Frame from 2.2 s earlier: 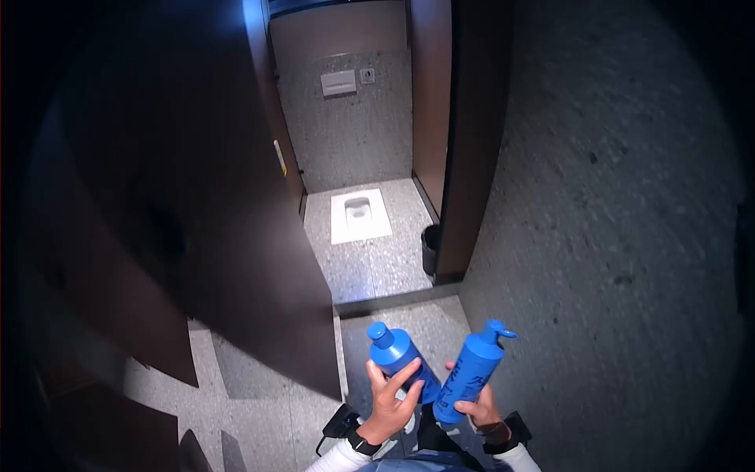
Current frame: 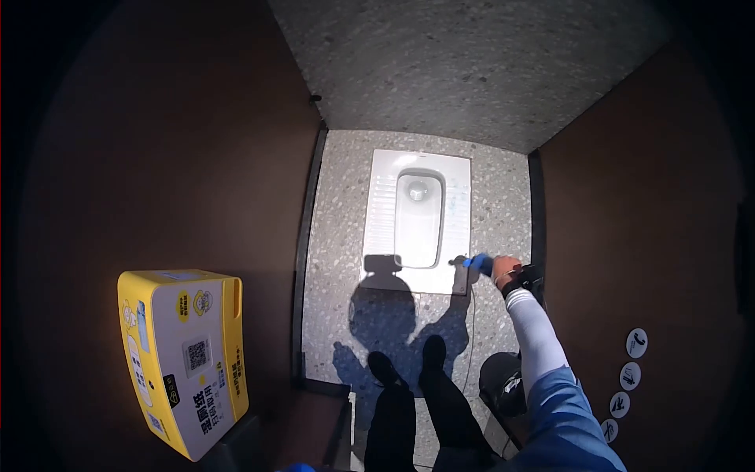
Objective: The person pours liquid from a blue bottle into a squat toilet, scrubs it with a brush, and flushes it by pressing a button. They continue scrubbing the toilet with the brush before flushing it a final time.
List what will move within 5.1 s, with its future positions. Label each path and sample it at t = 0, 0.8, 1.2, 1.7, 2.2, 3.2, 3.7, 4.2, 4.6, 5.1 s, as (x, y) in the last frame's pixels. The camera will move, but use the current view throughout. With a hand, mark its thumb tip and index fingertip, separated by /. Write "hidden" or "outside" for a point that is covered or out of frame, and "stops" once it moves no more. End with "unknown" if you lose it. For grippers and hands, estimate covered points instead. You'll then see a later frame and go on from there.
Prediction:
blue cleaner bottle: hidden (409, 270) (397, 245) (382, 225) (377, 218) (401, 192) (445, 250) (499, 420) outside (534, 447)

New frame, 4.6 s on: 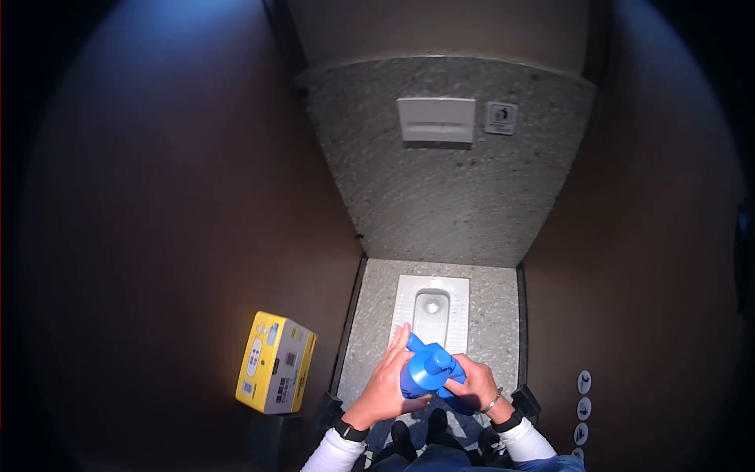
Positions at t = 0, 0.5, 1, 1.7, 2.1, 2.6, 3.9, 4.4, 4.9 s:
blue cleaner bottle: (449, 380) (492, 458) hidden hidden hidden hidden hidden hidden hidden
blue cleaner bottle: (425, 372) (419, 393) (388, 402) (377, 404) (382, 427) (392, 402) (481, 356) (430, 336) (434, 276)
left hand: (427, 394)/(420, 357) (424, 414)/(427, 374) (403, 417)/(393, 388) (383, 423)/(379, 393) (374, 439)/(384, 415) (393, 422)/(391, 394) (353, 462)/(341, 456) stops
right hand: (442, 381)/(449, 361) (491, 463)/(498, 461) outside (388, 404)/(383, 387) (400, 443)/(399, 427) (414, 409)/(423, 406) (476, 365)/(491, 355) (430, 347)/(442, 335) (438, 289)/(446, 277)

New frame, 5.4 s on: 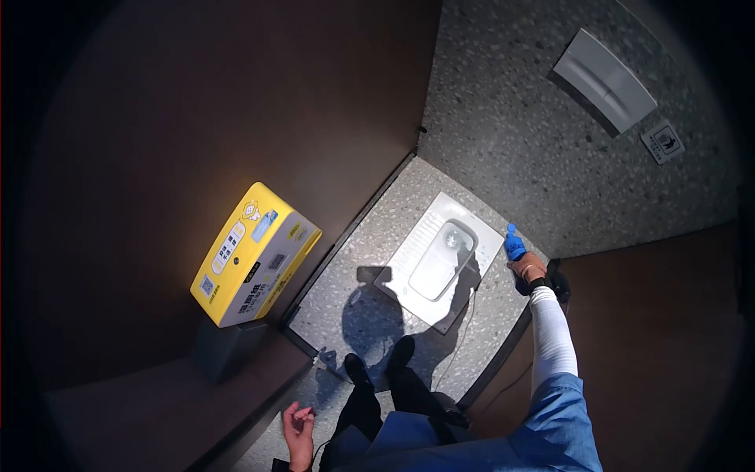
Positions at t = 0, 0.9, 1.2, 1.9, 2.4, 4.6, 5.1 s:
blue cleaner bottle: (516, 251) (477, 272) (445, 307) (483, 332) (408, 294) hidden hidden
left hand: (310, 417)/(297, 404) (310, 423)/(297, 409) (289, 430)/(277, 415) (282, 445)/(271, 427) (317, 448)/(299, 434) unknown
right hand: (509, 264)/(525, 261) (471, 286)/(487, 279) (445, 323)/(458, 314) (468, 349)/(494, 332) (401, 329)/(396, 291) unknown

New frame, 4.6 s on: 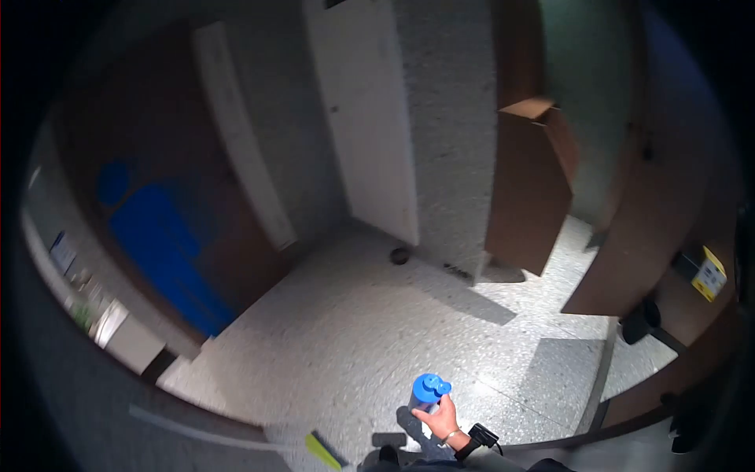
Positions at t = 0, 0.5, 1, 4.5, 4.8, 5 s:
blue cleaner bottle: hidden hidden (569, 365) hidden hidden (652, 336)

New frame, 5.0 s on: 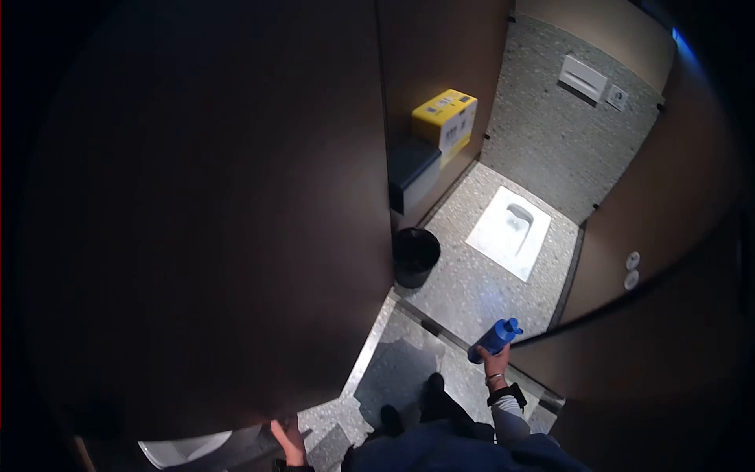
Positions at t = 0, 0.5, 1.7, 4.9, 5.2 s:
blue cleaner bottle: (494, 340) (508, 438) (316, 248) hidden (354, 104)
brown stall door: (236, 236) (261, 245) (466, 262) stops
left hand: (293, 414)/(284, 405) (399, 457)/(387, 434) (224, 266)/(223, 263) unknown
right hand: (479, 347)/(500, 331) (492, 447)/(514, 430) (309, 265)/(316, 242) unknown

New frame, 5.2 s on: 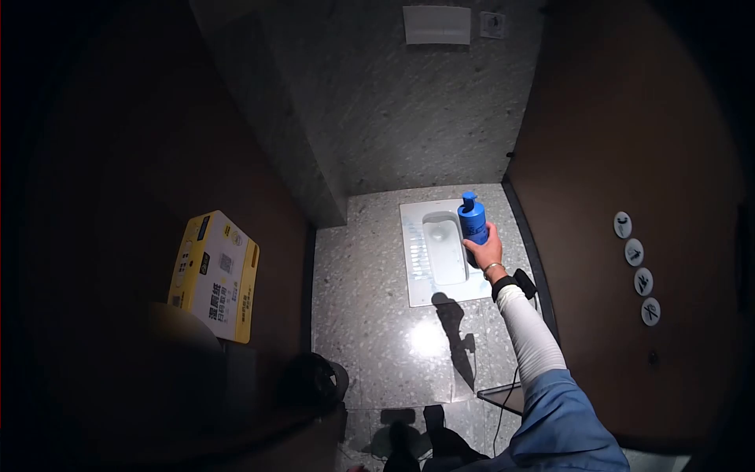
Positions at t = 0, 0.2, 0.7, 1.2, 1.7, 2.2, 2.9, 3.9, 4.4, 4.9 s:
blue cleaner bottle: (474, 227) (493, 236) (490, 455) outside outside (661, 470) hidden hidden hidden hidden
left hand: (362, 466)/(363, 462) (380, 451)/(380, 443) (407, 463)/(410, 456) outside/(446, 470) unknown
right hand: (466, 241)/(487, 223) (480, 249)/(502, 228) (472, 463)/(499, 444) outside outside outside/(662, 468) unknown

